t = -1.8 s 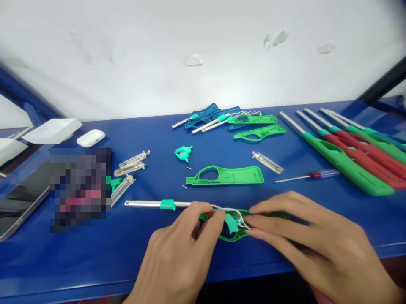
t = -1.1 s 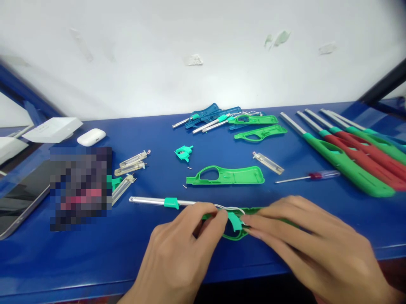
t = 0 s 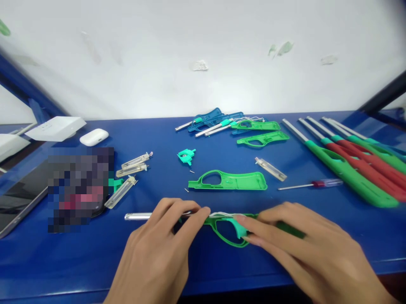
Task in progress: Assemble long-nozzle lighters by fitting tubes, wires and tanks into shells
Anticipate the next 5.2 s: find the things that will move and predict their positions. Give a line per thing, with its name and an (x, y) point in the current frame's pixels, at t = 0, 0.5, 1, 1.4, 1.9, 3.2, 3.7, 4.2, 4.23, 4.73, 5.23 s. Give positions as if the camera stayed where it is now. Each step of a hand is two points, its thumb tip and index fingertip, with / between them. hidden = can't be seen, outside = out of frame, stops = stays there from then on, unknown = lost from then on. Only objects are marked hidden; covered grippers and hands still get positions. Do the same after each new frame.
metal nozzle tube with teal collar and wires: (169, 216) (167, 218) (168, 218) (171, 215) (175, 210) (176, 212) (176, 214) stops
green lighter shell half with teal trigger: (249, 228) (247, 227) (247, 227) (247, 226) (247, 224) (252, 224) (252, 225) (251, 225) (251, 225) (256, 226) (257, 225)
left hand: (168, 225)/(207, 211) (184, 219)/(204, 210) (184, 214)/(201, 220) (178, 216)/(202, 221) (171, 217)/(202, 216) (200, 231)/(217, 217) (208, 232)/(236, 211) (192, 237)/(231, 216) (192, 237)/(231, 216) (227, 247)/(247, 223) (230, 251)/(246, 226)
right hand: (260, 230)/(237, 220) (259, 235)/(234, 221) (259, 232)/(235, 223) (258, 230)/(236, 223) (255, 230)/(236, 218) (267, 232)/(237, 222) (266, 231)/(241, 222) (268, 229)/(238, 218) (268, 229)/(238, 218) (263, 233)/(258, 225) (263, 231)/(254, 224)

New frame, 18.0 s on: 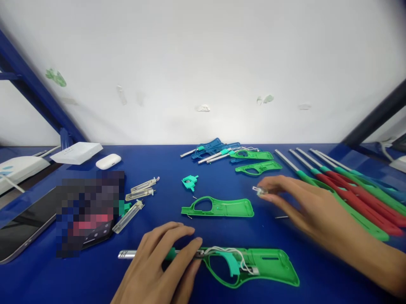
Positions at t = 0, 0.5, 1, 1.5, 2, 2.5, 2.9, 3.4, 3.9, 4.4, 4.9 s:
metal nozzle tube with teal collar and wires: (169, 253) (169, 254) (171, 253) (174, 253) (171, 252) (169, 253) (167, 253) (166, 254) (173, 252) (172, 248) (161, 266)
green lighter shell half with teal trigger: (249, 265) (249, 265) (251, 265) (253, 264) (251, 264) (251, 264) (249, 264) (247, 267) (249, 261) (247, 258) (242, 272)
clear plastic fuel tank: (266, 194) (278, 211) (275, 243) (287, 239) (282, 236) (290, 237) (295, 235) (305, 264) (290, 259) (287, 261) (258, 252)
left hand: (187, 253)/(202, 240) (178, 250)/(197, 244) unknown
right hand: (266, 192)/(262, 192) (272, 217)/(268, 202) (276, 248)/(267, 230) (285, 240)/(269, 226) (278, 241)/(269, 231) (279, 237)/(270, 221) (279, 233)/(277, 222) (294, 263)/(292, 255) (277, 268)/(276, 257) (281, 277)/(266, 250) (251, 256)/(247, 249)

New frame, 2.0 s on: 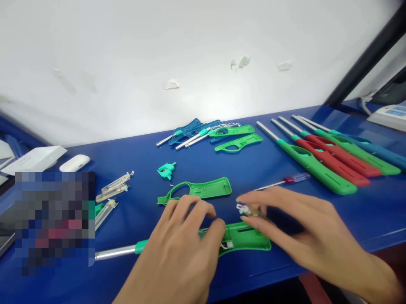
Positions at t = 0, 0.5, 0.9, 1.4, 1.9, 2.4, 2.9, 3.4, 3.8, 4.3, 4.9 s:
metal nozzle tube with teal collar and wires: (142, 247) (141, 248) (140, 248) (140, 248) (141, 248) (139, 244) (127, 265) stops
green lighter shell half with teal trigger: (227, 239) (228, 238) (228, 238) (228, 240) (226, 236) (221, 236) (217, 249) (219, 252) (220, 254) stops
clear plastic fuel tank: (252, 210) (260, 209) (265, 207) (269, 234) (259, 230) (256, 232) (227, 231) (229, 233) (228, 235) stops
left hand: (193, 238)/(218, 235) (199, 242)/(215, 236) (209, 244)/(216, 240) (245, 245)/(242, 217) (227, 233)/(225, 219) (196, 223)/(218, 220) (196, 228)/(210, 225) (201, 232)/(214, 240) (200, 235)/(212, 243) (197, 234)/(209, 247) (193, 238)/(200, 257)
right hand: (249, 215)/(239, 207) (251, 210)/(240, 197) (250, 207)/(247, 198) (259, 236)/(257, 228) (247, 241)/(244, 231) (250, 248)/(238, 225) (219, 236)/(217, 229) (222, 232)/(213, 226) (222, 234)/(211, 228) (225, 235)/(218, 232) (232, 233)/(215, 238)

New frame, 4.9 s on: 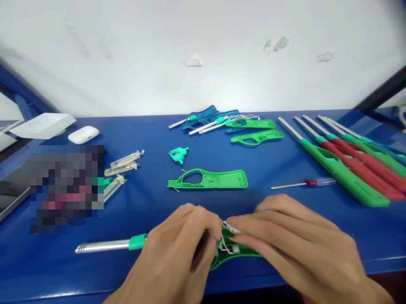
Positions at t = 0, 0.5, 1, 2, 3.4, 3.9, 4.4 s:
metal nozzle tube with teal collar and wires: (138, 242) (136, 244) (135, 249) (137, 248) (134, 252) (135, 250) (136, 250)
left hand: (205, 226)/(214, 246) (206, 229)/(210, 251) (208, 225)/(218, 244) (216, 231)/(221, 252) (209, 226)/(225, 234) (210, 225)/(226, 232) (211, 223)/(228, 229)
right hand: (249, 227)/(232, 229) (250, 226)/(236, 232) (253, 231)/(230, 228) (268, 273)/(235, 236) (252, 237)/(228, 233) (247, 239)/(232, 227) (246, 232)/(233, 219)

